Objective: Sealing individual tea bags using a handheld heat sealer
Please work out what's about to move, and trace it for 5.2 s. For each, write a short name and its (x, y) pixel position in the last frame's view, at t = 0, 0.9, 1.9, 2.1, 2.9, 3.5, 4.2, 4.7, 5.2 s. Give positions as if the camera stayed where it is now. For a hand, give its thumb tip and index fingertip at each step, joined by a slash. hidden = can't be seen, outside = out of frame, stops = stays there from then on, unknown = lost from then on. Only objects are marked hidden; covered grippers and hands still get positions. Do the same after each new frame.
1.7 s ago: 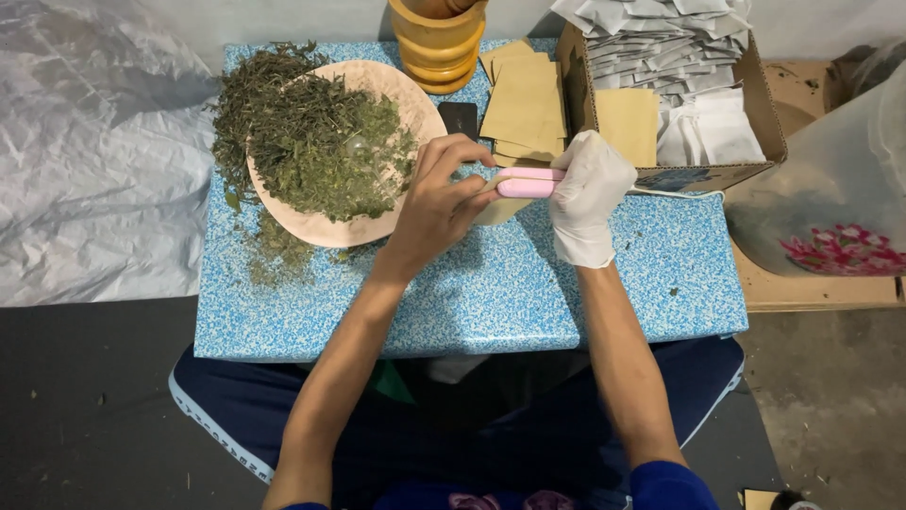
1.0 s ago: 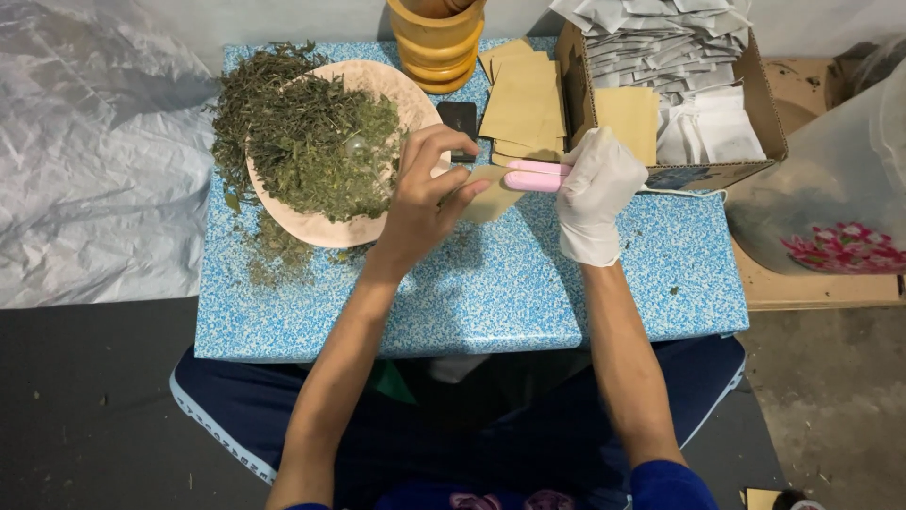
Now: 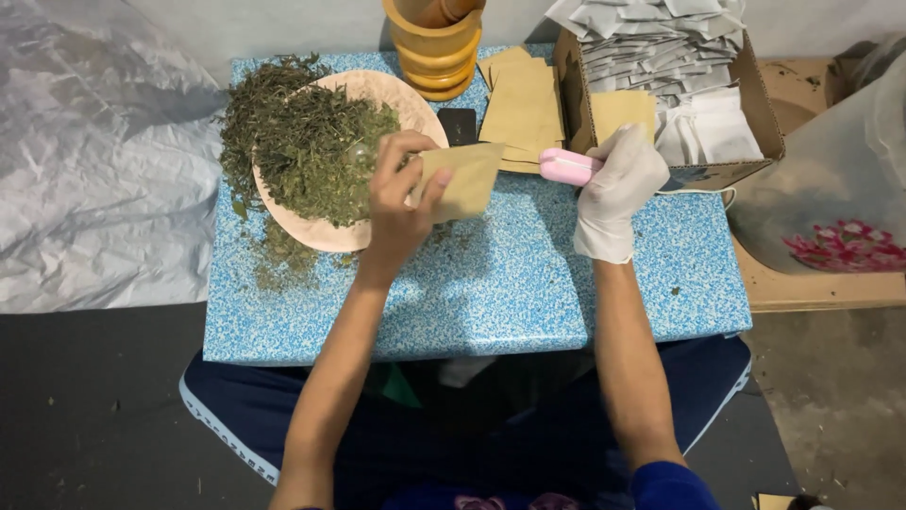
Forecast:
pink handheld heat sealer: (576, 169) (525, 191) (506, 204) (504, 200) (507, 201) (509, 201) (526, 189) (531, 186) (552, 180)
tan kraft paper pouch: (460, 180) (489, 207) (485, 226) (484, 224) (487, 224) (488, 225) (491, 211) (487, 208) (481, 201)
left hand: (449, 166)/(439, 183) (486, 193)/(482, 192) (506, 215)/(494, 208) (506, 211)/(493, 201) (509, 214)/(491, 201) (510, 219)/(491, 207) (495, 201)/(474, 205) (492, 196)/(473, 206) (482, 188)/(463, 201)
right hand: (609, 133)/(596, 159) (566, 154)/(542, 175) (527, 167)/(526, 191) (520, 176)/(518, 184) (533, 162)/(520, 192) (536, 162)/(524, 193) (553, 151)/(536, 179) (567, 148)/(541, 173) (604, 145)/(572, 175)

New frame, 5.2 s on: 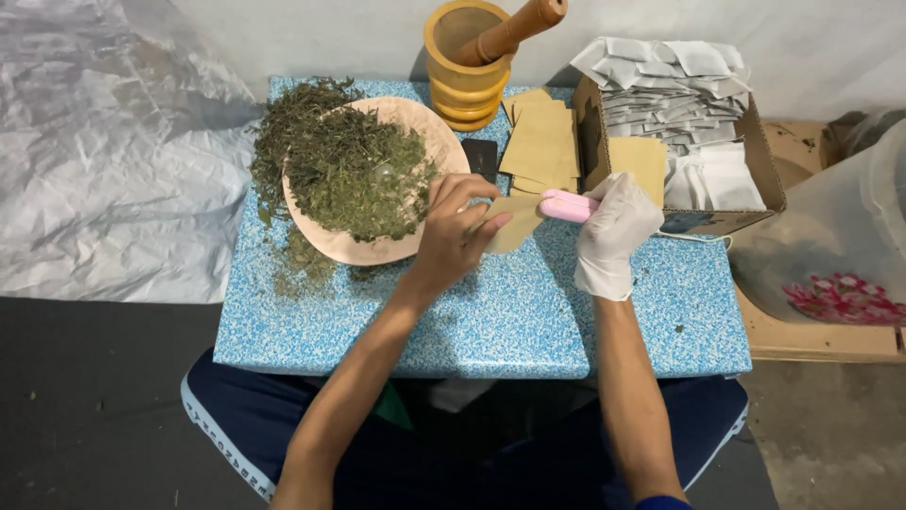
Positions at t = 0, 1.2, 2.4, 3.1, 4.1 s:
pink handheld heat sealer: (575, 208) (556, 215) (573, 202) (549, 212) (543, 212)
left hand: (512, 210)/(491, 222) (494, 228)/(508, 211) (497, 200)/(476, 181) (514, 206)/(509, 204) (519, 219)/(518, 216)
right hand: (627, 180)/(594, 206) (588, 191)/(569, 203) (590, 177)/(582, 190) (585, 186)/(564, 201) (581, 186)/(559, 207)

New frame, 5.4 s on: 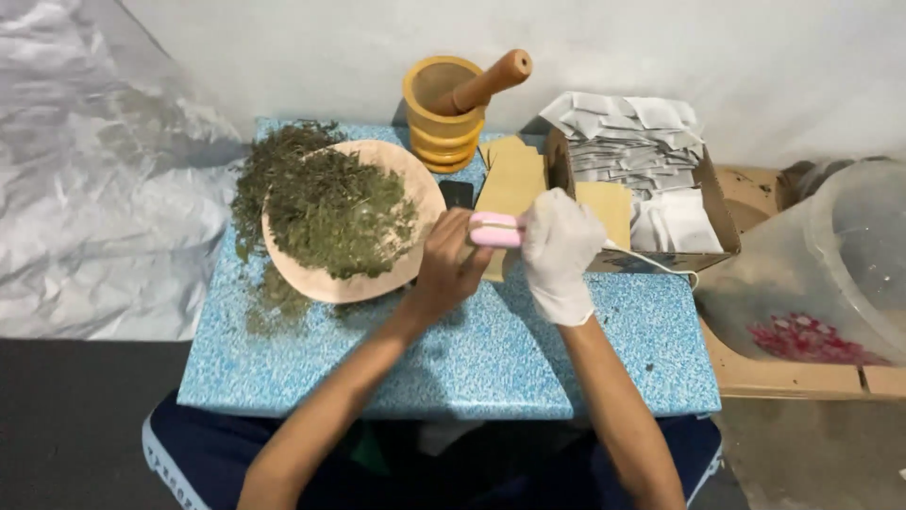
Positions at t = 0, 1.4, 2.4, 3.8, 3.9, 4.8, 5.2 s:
left hand: (500, 244)/(495, 230) (499, 245)/(498, 237) (491, 241)/(491, 238) (499, 253)/(493, 248) (500, 254)/(494, 249) (499, 251)/(477, 247) (490, 238)/(484, 239)
right hand: (525, 206)/(527, 223) (547, 212)/(527, 234) (538, 229)/(529, 229) (507, 234)/(508, 233) (507, 234)/(517, 236) (524, 211)/(525, 228) (542, 199)/(535, 223)

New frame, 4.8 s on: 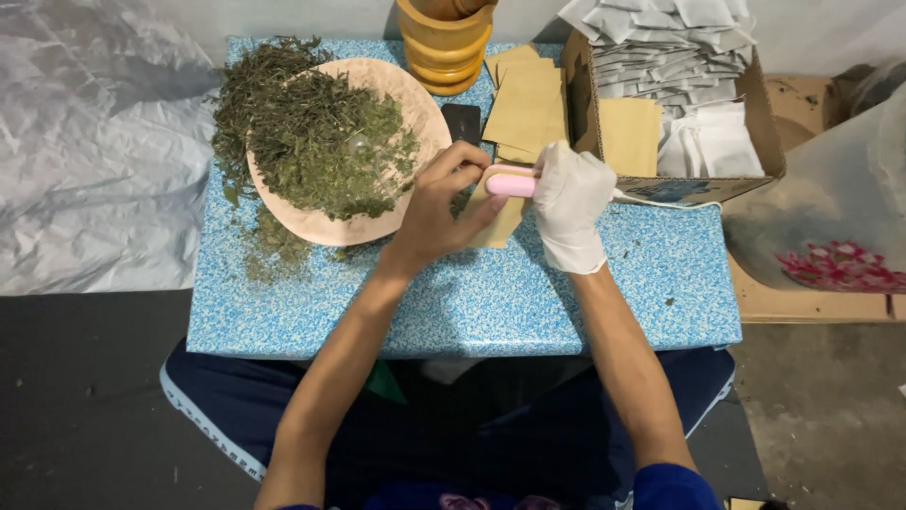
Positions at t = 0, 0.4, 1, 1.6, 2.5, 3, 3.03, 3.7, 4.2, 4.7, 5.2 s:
pink handheld heat sealer: (521, 183) (531, 177) (537, 175) (543, 171) (563, 163) (582, 153) (593, 151) (562, 163) (538, 179) (525, 190) (512, 195)
tan kraft paper pouch: (495, 215) (504, 204) (505, 202) (501, 196) (491, 184) (468, 168) (461, 165) (502, 191) (505, 205) (494, 213) (492, 223)
left hand: (510, 199)/(486, 194) (500, 184)/(494, 185) (503, 177)/(483, 189) (496, 171)/(479, 185) (478, 161)/(465, 175) (447, 146)/(450, 156) (443, 144)/(447, 154) (494, 173)/(483, 188) (507, 189)/(495, 193) (530, 228)/(509, 191) (521, 210)/(497, 204)
right hand: (540, 153)/(540, 172) (560, 138)/(551, 167) (553, 136)/(557, 162) (559, 136)/(566, 158) (614, 138)/(581, 165) (626, 130)/(593, 155) (630, 129)/(601, 151) (595, 148)/(575, 157) (571, 159)/(551, 168) (515, 189)/(540, 176) (527, 172)/(527, 184)

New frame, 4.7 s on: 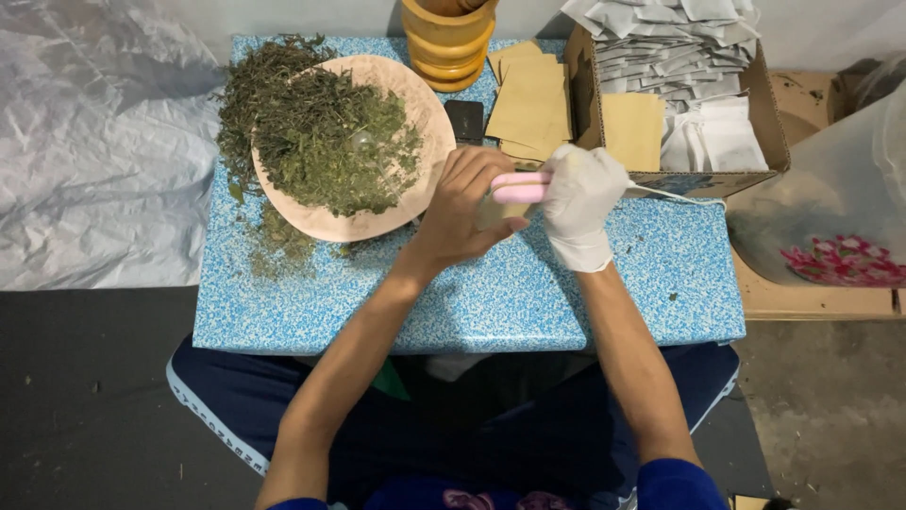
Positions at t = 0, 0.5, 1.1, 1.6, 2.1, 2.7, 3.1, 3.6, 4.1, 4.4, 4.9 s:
pink handheld heat sealer: (531, 187) (518, 191) (510, 187) (522, 178) (529, 171) (532, 170) (535, 169) (543, 165) (587, 151) (551, 194) (519, 261)
tan kraft paper pouch: (500, 210) (496, 218) (499, 215) (500, 207) (499, 203) (493, 199) (491, 199) (479, 191) (463, 176) stops
left hand: (536, 224)/(514, 188) (527, 206)/(503, 200) (520, 201)/(499, 198) (516, 192)/(503, 182) (502, 174)/(492, 189) (500, 172)/(485, 190) (498, 169)/(484, 189) (479, 156)/(468, 178) (445, 144)/(443, 161) stops
right hand: (521, 186)/(545, 173) (533, 168)/(532, 180) (524, 169)/(536, 181) (533, 154)/(544, 169) (548, 146)/(546, 164) (568, 139)/(545, 168) (569, 138)/(546, 169) (578, 132)/(559, 167) (622, 116)/(590, 158) (575, 152)/(561, 200) (497, 246)/(526, 246)

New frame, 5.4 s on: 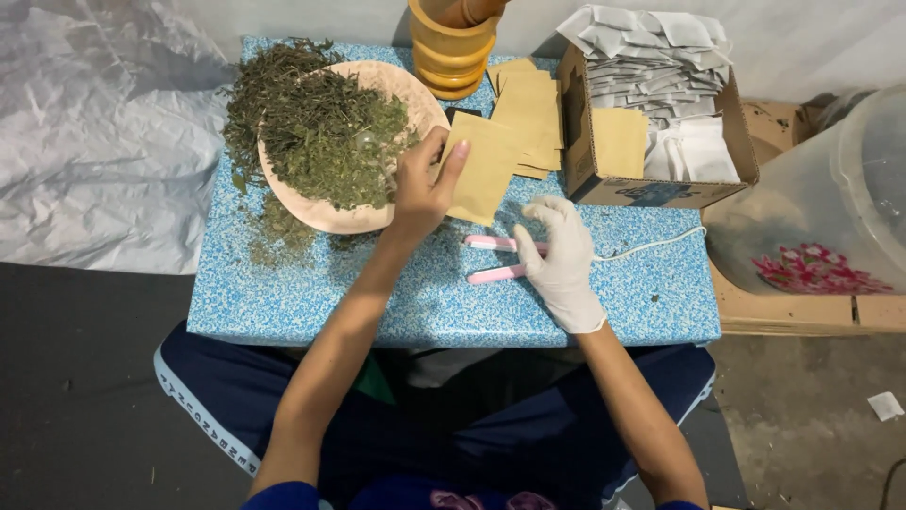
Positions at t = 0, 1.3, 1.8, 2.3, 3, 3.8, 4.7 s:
tan kraft paper pouch: (478, 169) (650, 124) (637, 130) stops
white empty tea bag: hidden hidden hidden hidden (707, 141) (785, 77) (504, 201)
left hand: (460, 143)/(461, 161) (626, 157)/(624, 122) (616, 163)/(616, 138) (665, 168)/(640, 153) (718, 169)/(688, 161) (740, 121)/(763, 79) (495, 191)/(499, 189)
right hand: (513, 225)/(524, 213) (680, 138)/(669, 127) (669, 139)/(658, 128) (717, 140)/(718, 114) (720, 164)/(734, 153) (766, 110)/(793, 104) (522, 188)/(516, 201)

